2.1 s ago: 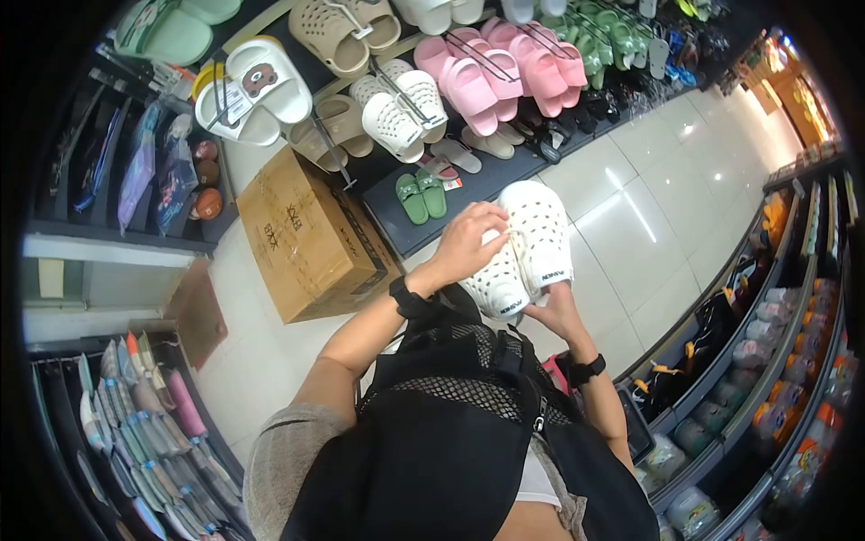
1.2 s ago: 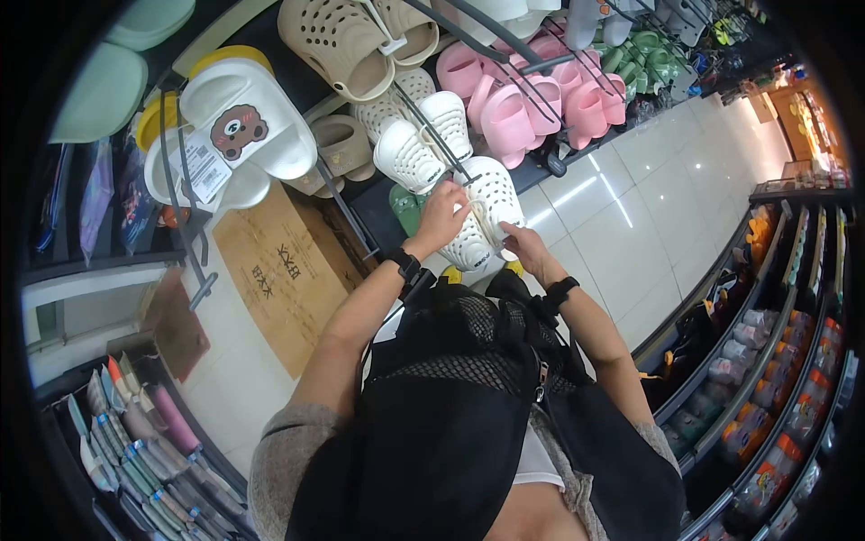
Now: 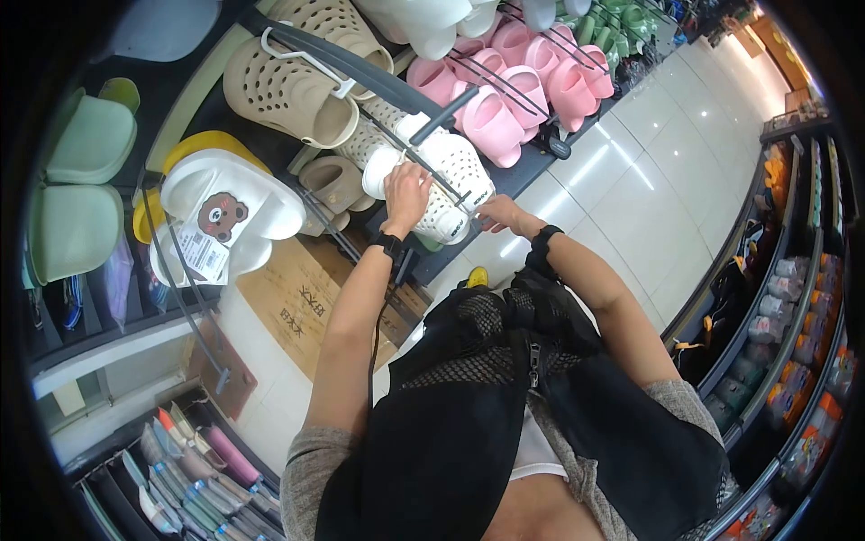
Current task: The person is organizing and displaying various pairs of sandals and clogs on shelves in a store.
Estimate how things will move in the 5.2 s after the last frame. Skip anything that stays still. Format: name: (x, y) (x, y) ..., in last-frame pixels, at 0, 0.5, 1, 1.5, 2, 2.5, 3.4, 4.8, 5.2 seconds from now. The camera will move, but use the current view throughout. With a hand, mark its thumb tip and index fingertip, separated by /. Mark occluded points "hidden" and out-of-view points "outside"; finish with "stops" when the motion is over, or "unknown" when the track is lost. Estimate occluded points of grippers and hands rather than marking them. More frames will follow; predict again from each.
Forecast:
pair of taupe cartoon slides: hidden hidden (626, 436) (626, 436) (630, 434) (669, 461) (694, 450) (660, 428) (654, 419)
left hand: (431, 179)/(425, 177) (443, 192)/(435, 184) (482, 232)/(475, 207) (648, 392)/(653, 386) (657, 402)/(661, 397) (688, 449)/(693, 449) (714, 444)/(715, 441) (681, 418)/(677, 415) (667, 408)/(667, 405)
right hand: (478, 208)/(478, 214) (535, 248)/(531, 249) (603, 320)/(598, 318) (645, 441)/(644, 437) (625, 443)/(625, 444) (677, 482)/(672, 483) (699, 486)/(701, 486) (661, 459)/(665, 459) (652, 451)/(653, 455)

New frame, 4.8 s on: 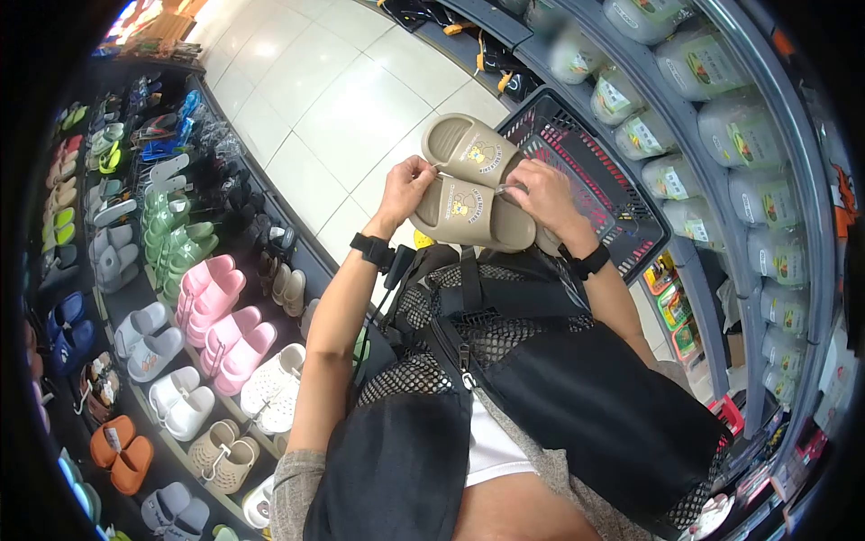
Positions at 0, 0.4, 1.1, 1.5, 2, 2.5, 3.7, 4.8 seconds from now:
pair of taupe cartoon slides: (473, 184) (471, 187) (468, 194) (471, 190) (361, 210) (288, 402) (326, 438) (302, 451)
left hand: (432, 170)/(432, 174) (435, 183)/(434, 180) (435, 190)/(432, 192) (434, 187)/(430, 185) (328, 239)/(320, 238) (294, 409)/(292, 412) (332, 447)/(331, 449) (306, 457)/(307, 457)
right hand: (512, 191)/(514, 182) (505, 202)/(512, 201) (493, 216)/(494, 206) (488, 204)/(490, 193) (404, 213)/(402, 211) (296, 346)/(306, 346) (327, 431)/(327, 426) (321, 421)/(318, 419)

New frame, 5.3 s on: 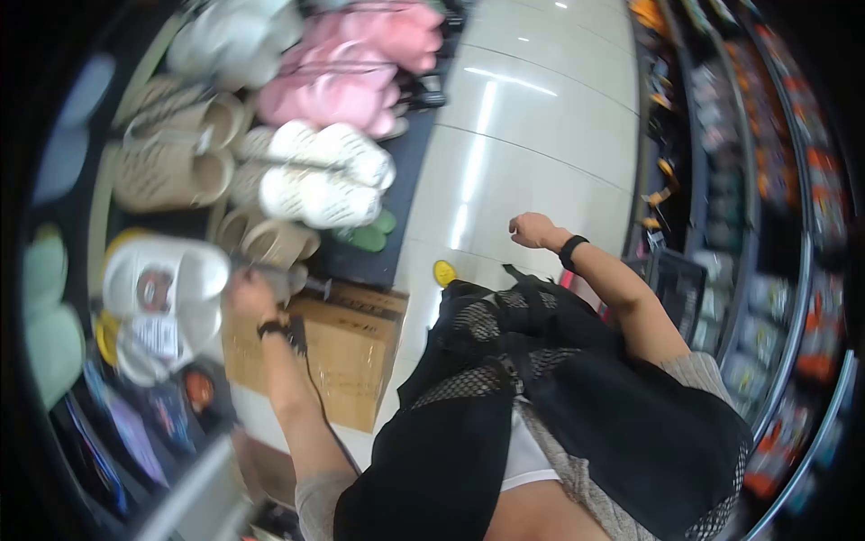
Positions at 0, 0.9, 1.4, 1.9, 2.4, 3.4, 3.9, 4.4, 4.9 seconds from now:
pair of taupe cartoon slides: hidden (661, 310) (681, 316) (733, 310) (724, 303) (724, 294) (696, 264) (555, 282) (382, 307)
left hand: (252, 273)/(245, 269) (587, 249)/(593, 238) (652, 268)/(654, 264) (716, 292)/(719, 264) (709, 292)/(705, 280) (709, 300)/(713, 278) (661, 300)/(659, 273) (555, 328)/(518, 276) (390, 335)/(363, 328)
right hand: (516, 239)/(514, 234) (646, 323)/(657, 312) (688, 316)/(692, 311) (754, 323)/(754, 314) (753, 306)/(756, 295) (754, 295)/(756, 293) (738, 267)/(741, 266) (600, 274)/(603, 270) (380, 297)/(379, 294)

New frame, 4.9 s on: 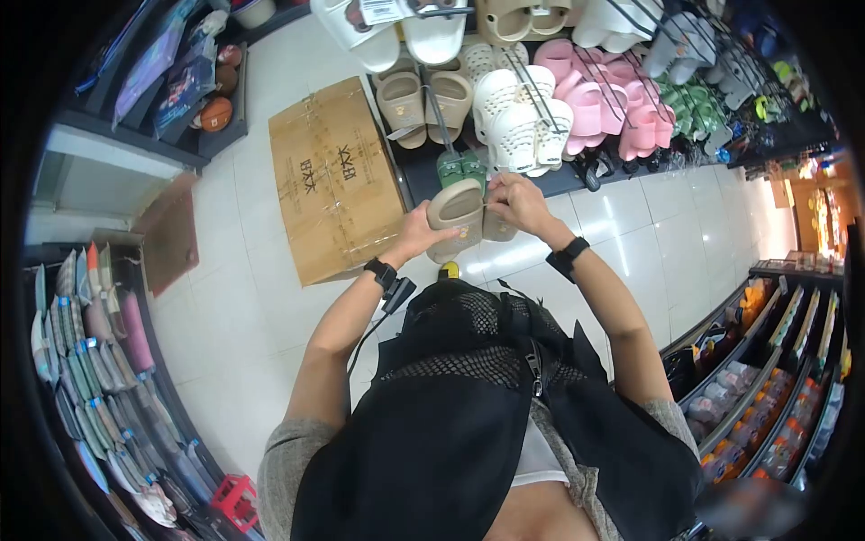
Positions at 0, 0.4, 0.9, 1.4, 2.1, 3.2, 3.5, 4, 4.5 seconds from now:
pair of taupe cartoon slides: (472, 216) (452, 195) (437, 155) (430, 138) (436, 133) stops
pair of pink slides: (646, 130) (646, 130) (646, 130) (646, 130) (646, 130) (654, 127) (648, 127) (667, 136) (671, 201)
pair of pink slides: hidden hidden hidden hidden (632, 98) (632, 98) (632, 98) (630, 104) (651, 129)
left hand: (460, 234)/(443, 210) (437, 205)/(419, 192) (423, 166)/(403, 156) (408, 152)/(390, 144) (506, 209)/(503, 206) (661, 132)/(655, 116) (653, 126)/(648, 117) (670, 130)/(666, 132) (673, 201)/(670, 202)
right hand: (496, 206)/(496, 204) (466, 176)/(466, 174) (451, 134)/(450, 133) (453, 116)/(448, 110) (591, 296)/(590, 298) (681, 185)/(678, 185) (684, 129)/(681, 128) (652, 98)/(646, 93) (669, 124)/(667, 127)

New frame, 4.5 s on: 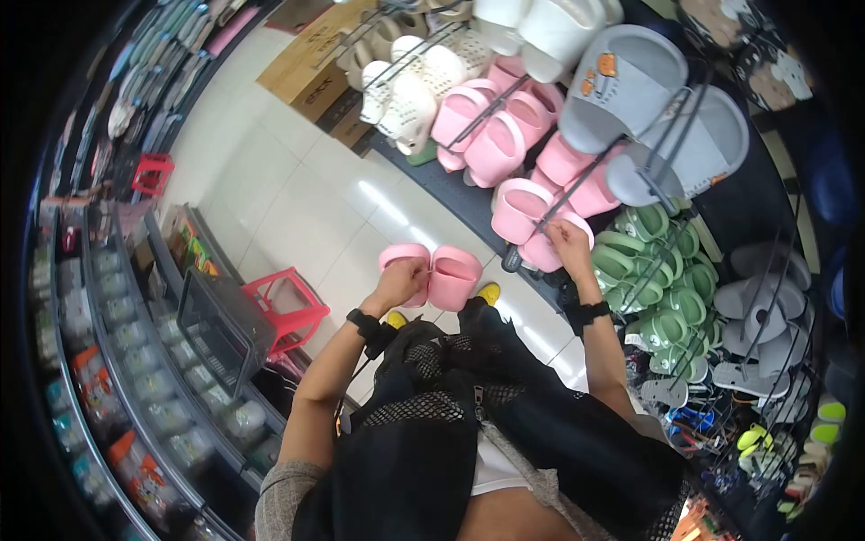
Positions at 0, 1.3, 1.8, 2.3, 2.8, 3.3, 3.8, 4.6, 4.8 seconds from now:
pair of pink slides: (430, 276) (206, 383) (214, 367) (222, 364) stops
pair of pink slides: (541, 225) (198, 310) (188, 348) (227, 342) (234, 339) stops
left hand: (425, 274)/(425, 273) (198, 408)/(197, 404) (204, 375)/(205, 373) (206, 368)/(210, 367) (226, 363)/(221, 362) (238, 334)/(238, 328) (364, 279)/(368, 274) (579, 163)/(588, 156) (585, 165)/(587, 168)
right hand: (548, 227)/(546, 231) (179, 326)/(187, 325) (169, 358)/(172, 352) (211, 356)/(213, 351) (224, 348)/(226, 344) (353, 334)/(358, 333) (472, 361)/(470, 361) (548, 318)/(545, 317) (578, 320)/(574, 320)

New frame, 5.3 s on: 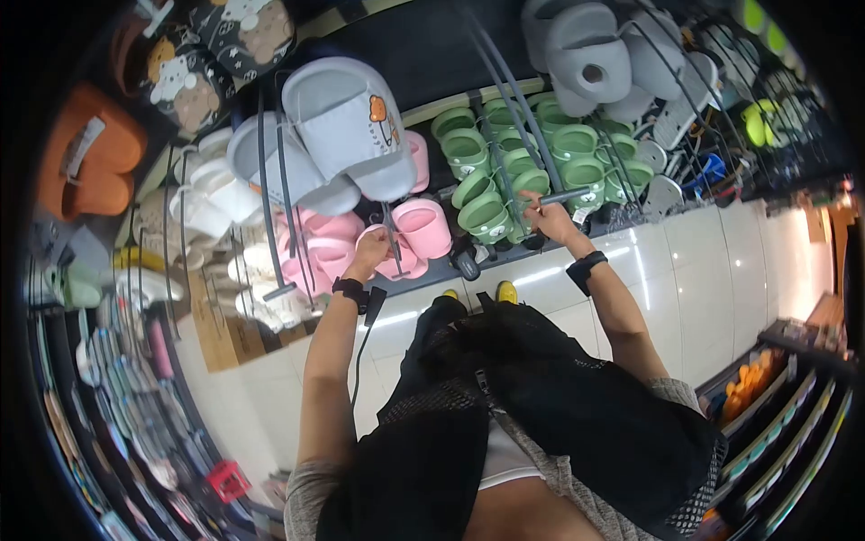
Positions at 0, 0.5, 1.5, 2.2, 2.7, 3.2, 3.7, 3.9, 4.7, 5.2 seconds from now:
pair of pink slides: (404, 239) (428, 294) (384, 520) (377, 536) (381, 525) (381, 525) (381, 525) (381, 525) hidden hidden
pair of green strap sandals: (504, 207) (515, 219) (376, 409) (319, 516) outside (353, 520) (353, 520) (353, 520) hidden hidden
left hand: (395, 232)/(395, 241) (388, 286)/(405, 305) outside outside outside (382, 534)/(385, 530) (389, 513)/(391, 510) (410, 492)/(411, 487) (513, 332)/(515, 326) (509, 177)/(496, 165)
right hand: (528, 213)/(520, 196) (524, 218)/(521, 223) (371, 432)/(379, 431) outside outside (374, 500)/(372, 494) (495, 454)/(499, 451) (543, 443)/(545, 445) (609, 367)/(606, 366) (643, 205)/(638, 201)

